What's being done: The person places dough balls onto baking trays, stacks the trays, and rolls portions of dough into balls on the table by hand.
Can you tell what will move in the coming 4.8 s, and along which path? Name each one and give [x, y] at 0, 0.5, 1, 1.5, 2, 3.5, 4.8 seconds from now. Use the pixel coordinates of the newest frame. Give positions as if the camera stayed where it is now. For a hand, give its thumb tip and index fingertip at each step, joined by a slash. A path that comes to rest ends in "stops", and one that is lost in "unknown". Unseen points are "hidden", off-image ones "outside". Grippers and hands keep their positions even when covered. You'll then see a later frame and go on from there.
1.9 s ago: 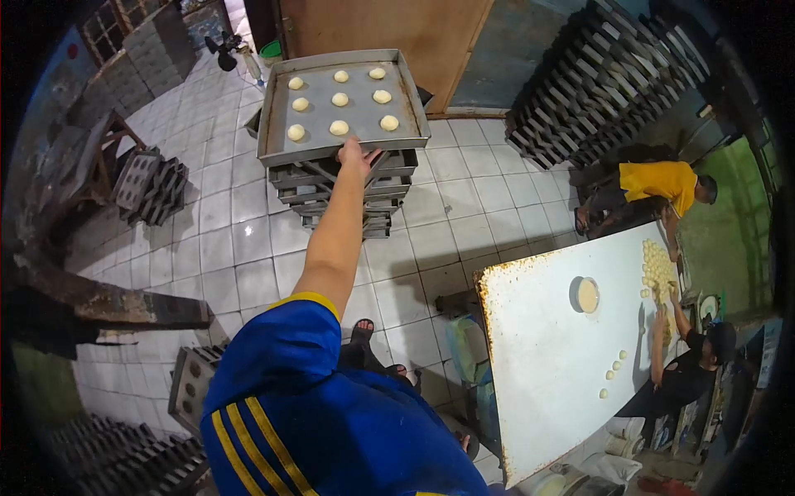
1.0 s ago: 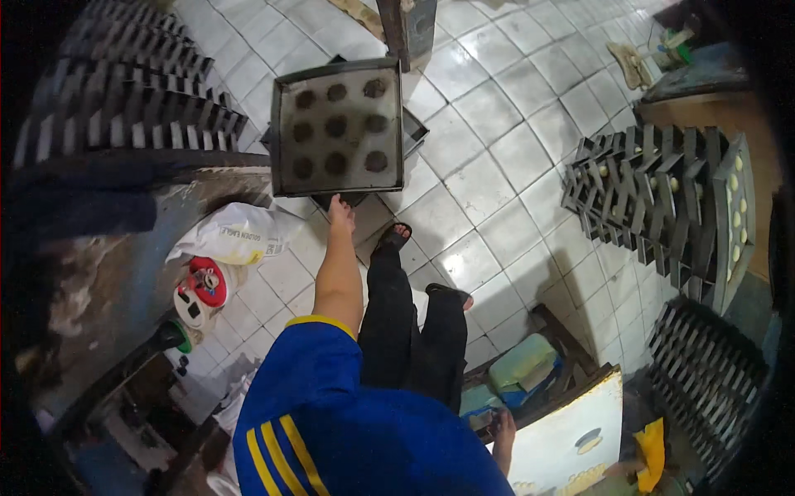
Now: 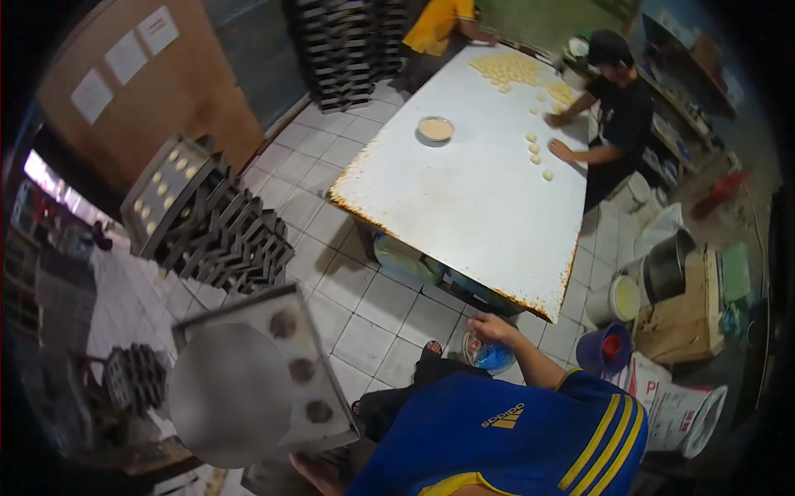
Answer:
metal baking tray with dark spots: [263, 376] [463, 239] [484, 226] stops
dough ball: [547, 175] [547, 175] [547, 175] [547, 175] [550, 179] [499, 202] [499, 202]
dough ball: [533, 148] [533, 148] [533, 148] [533, 148] hidden [534, 151] [493, 215]
dough ball: hidden hidden [534, 125] [534, 125] hidden [535, 143] [464, 197]
left hand: [289, 444]/[292, 435] [367, 240]/[370, 239] [429, 202]/[432, 192] [512, 166]/[517, 153] [539, 163]/[540, 164] [529, 142]/[538, 140] [477, 188]/[486, 177]
right hand: [469, 323]/[469, 326] [527, 258]/[510, 269] [533, 259]/[535, 270] [550, 200]/[561, 196] [546, 180]/[551, 176] [528, 153]/[538, 149] [503, 203]/[497, 194]

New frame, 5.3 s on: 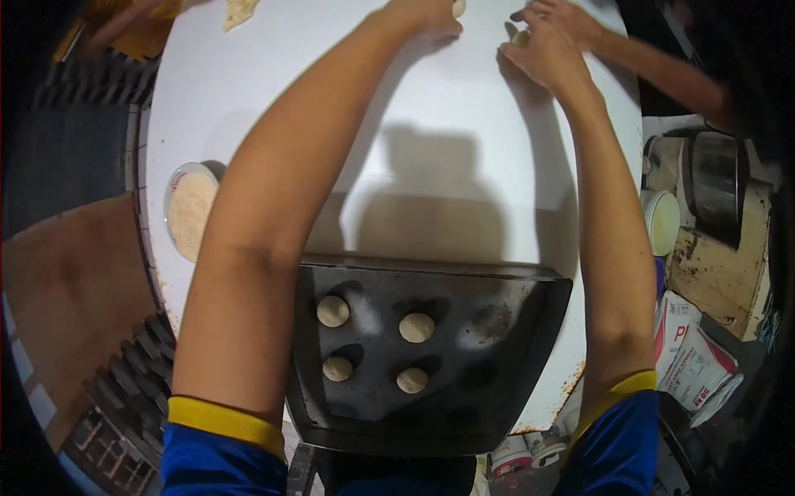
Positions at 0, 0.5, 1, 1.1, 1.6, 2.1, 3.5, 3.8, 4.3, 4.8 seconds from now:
dough ball: [457, 7] [515, 192] [504, 262] [502, 273] [492, 317] stops
dough ball: [522, 38] [563, 220] [471, 371] [464, 370] [477, 373] stops
left hand: [454, 17]/outside [496, 206]/[533, 164] [469, 327]/[517, 314] [470, 328]/[524, 314] [481, 300]/[529, 267] [402, 181]/[422, 131] [407, 158]/[406, 89] [407, 152]/[409, 89] [357, 371]/[355, 363] [371, 356]/[366, 371]
right hand: [513, 43]/[525, 22] [551, 240]/[555, 200] [457, 383]/[478, 351] [448, 383]/[472, 348] [524, 357]/[531, 328] [507, 192]/[506, 156] outside [433, 143]/[447, 82] [538, 340]/[571, 308] [560, 298]/[590, 259]

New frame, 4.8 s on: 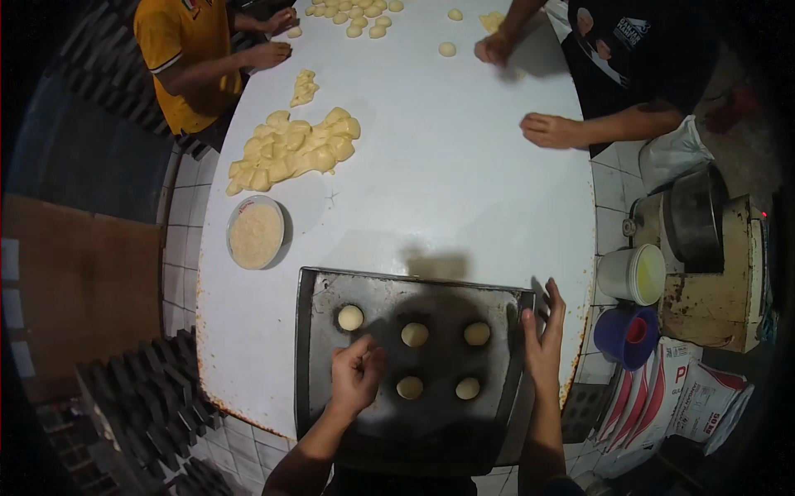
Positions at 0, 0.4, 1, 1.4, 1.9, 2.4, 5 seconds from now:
dough ball: hidden [494, 73] [494, 73] [494, 73] [481, 141] hidden [397, 436]
dough ball: hidden hidden [540, 137] [540, 137] [516, 180] hidden [453, 439]
left hand: [382, 347]/[376, 360] [399, 308]/[389, 282] [422, 302]/[415, 268] [405, 319]/[401, 289] [477, 160]/[479, 131] unknown
right hand: [527, 309]/[551, 282] [537, 286]/[553, 259] [542, 269]/[556, 247] [528, 266]/[546, 242] [505, 185]/[523, 155] [529, 248]/[530, 229] unknown

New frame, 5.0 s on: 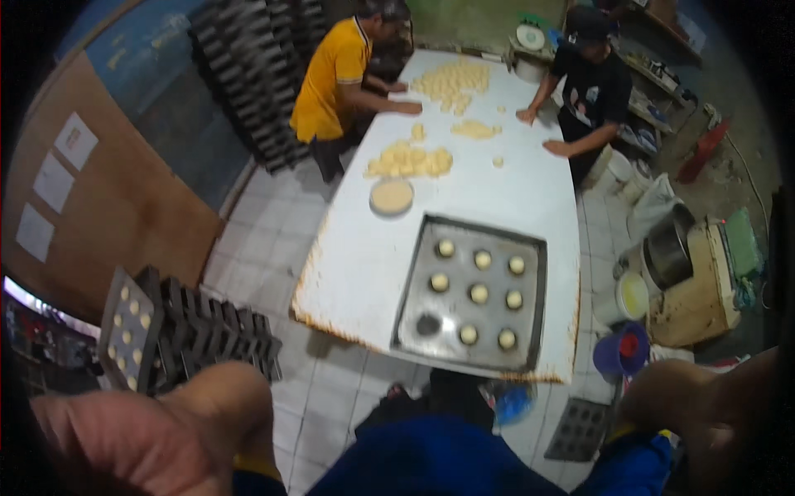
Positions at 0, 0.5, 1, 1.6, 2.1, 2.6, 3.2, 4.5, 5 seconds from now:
metal baking tray with dark spots: [476, 294] [476, 294] [476, 294] [476, 294] [476, 294] [473, 300] [468, 305] [119, 335] [118, 334]
dough ball: [497, 161] [497, 161] [519, 151] [430, 322] [412, 326] stops

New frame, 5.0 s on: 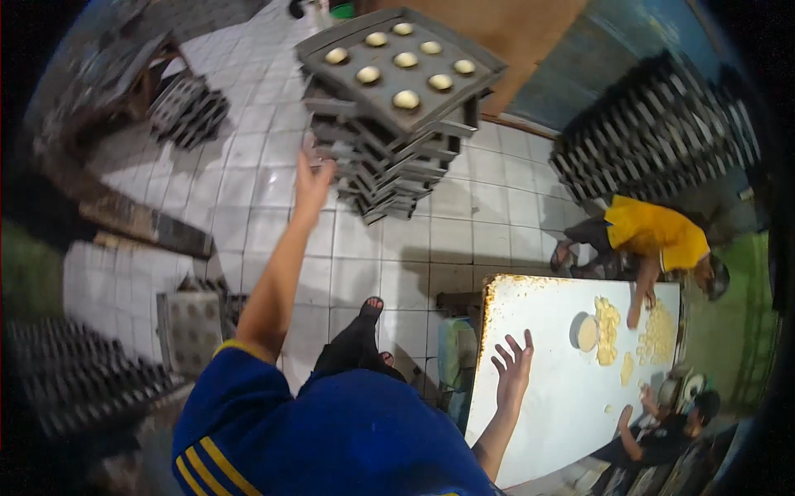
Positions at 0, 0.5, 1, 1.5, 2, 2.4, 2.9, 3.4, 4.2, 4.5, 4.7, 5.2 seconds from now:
metal baking tray with light brown spots: [190, 332] [190, 332] [203, 334] [182, 343] [332, 311] [472, 443] [512, 423] [515, 408] stops
dough ball: hidden hidden hidden hidden hidden [611, 397] [611, 397] [611, 397] [612, 393] [599, 392] [589, 390] [556, 385]
dough ball: hidden hidden hidden hidden hidden [607, 405] [607, 405] [607, 405] [607, 405] [593, 406] [582, 406] [548, 405]
left hand: [329, 163]/[305, 143] [230, 412]/[230, 414] [231, 373]/[238, 373] [194, 392]/[200, 392] [228, 375]/[228, 353] [409, 389]/[421, 377] [485, 372]/[490, 359] [498, 360]/[495, 349] [605, 392]/[616, 390] [613, 394]/[616, 393] [611, 398]/[618, 398] [548, 380]/[559, 384]
right hand: [530, 349]/[528, 332] [398, 373]/[402, 364] [375, 426]/[387, 421] [351, 421]/[361, 414] [455, 450]/[441, 429] [444, 485]/[452, 478] [472, 466]/[471, 462] [486, 457]/[492, 461] [600, 401]/[609, 408] [603, 403]/[606, 408] [607, 427]/[606, 426] [541, 409]/[549, 405]

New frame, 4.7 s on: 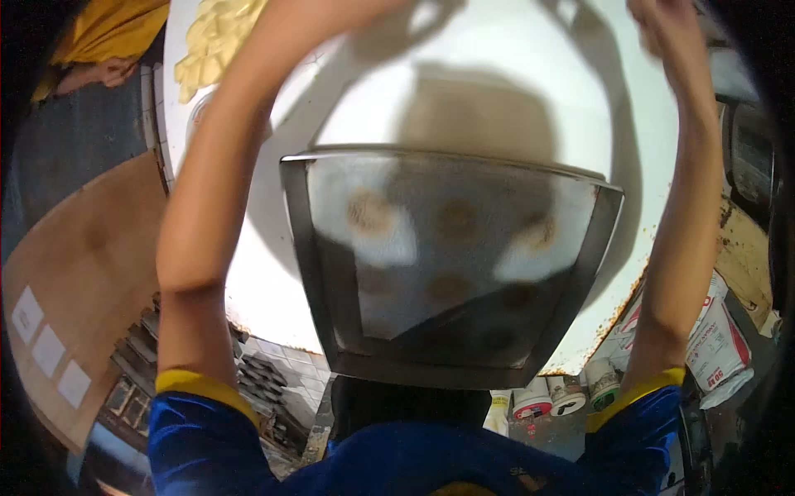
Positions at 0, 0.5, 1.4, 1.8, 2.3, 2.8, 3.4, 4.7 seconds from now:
dough ball: [436, 33] [368, 218] [361, 215] stops
dough ball: [500, 53] [438, 225] [450, 235] [451, 232] [452, 228] [453, 228] hidden [450, 219]
dough ball: outside outside outside [572, 102] [535, 233] [534, 229] hidden [537, 229]
left hand: outside [361, 228]/[374, 196] [448, 256]/[456, 217] [458, 241]/[466, 205] [451, 243]/[455, 209] [453, 245]/[457, 210] [457, 246]/[466, 208] [378, 341]/[364, 318]
right hand: outside [446, 239]/[443, 211] [606, 243]/[587, 198] [492, 221]/[532, 184] [523, 257]/[550, 214] [524, 255]/[534, 232] [504, 236]/[536, 189] outside

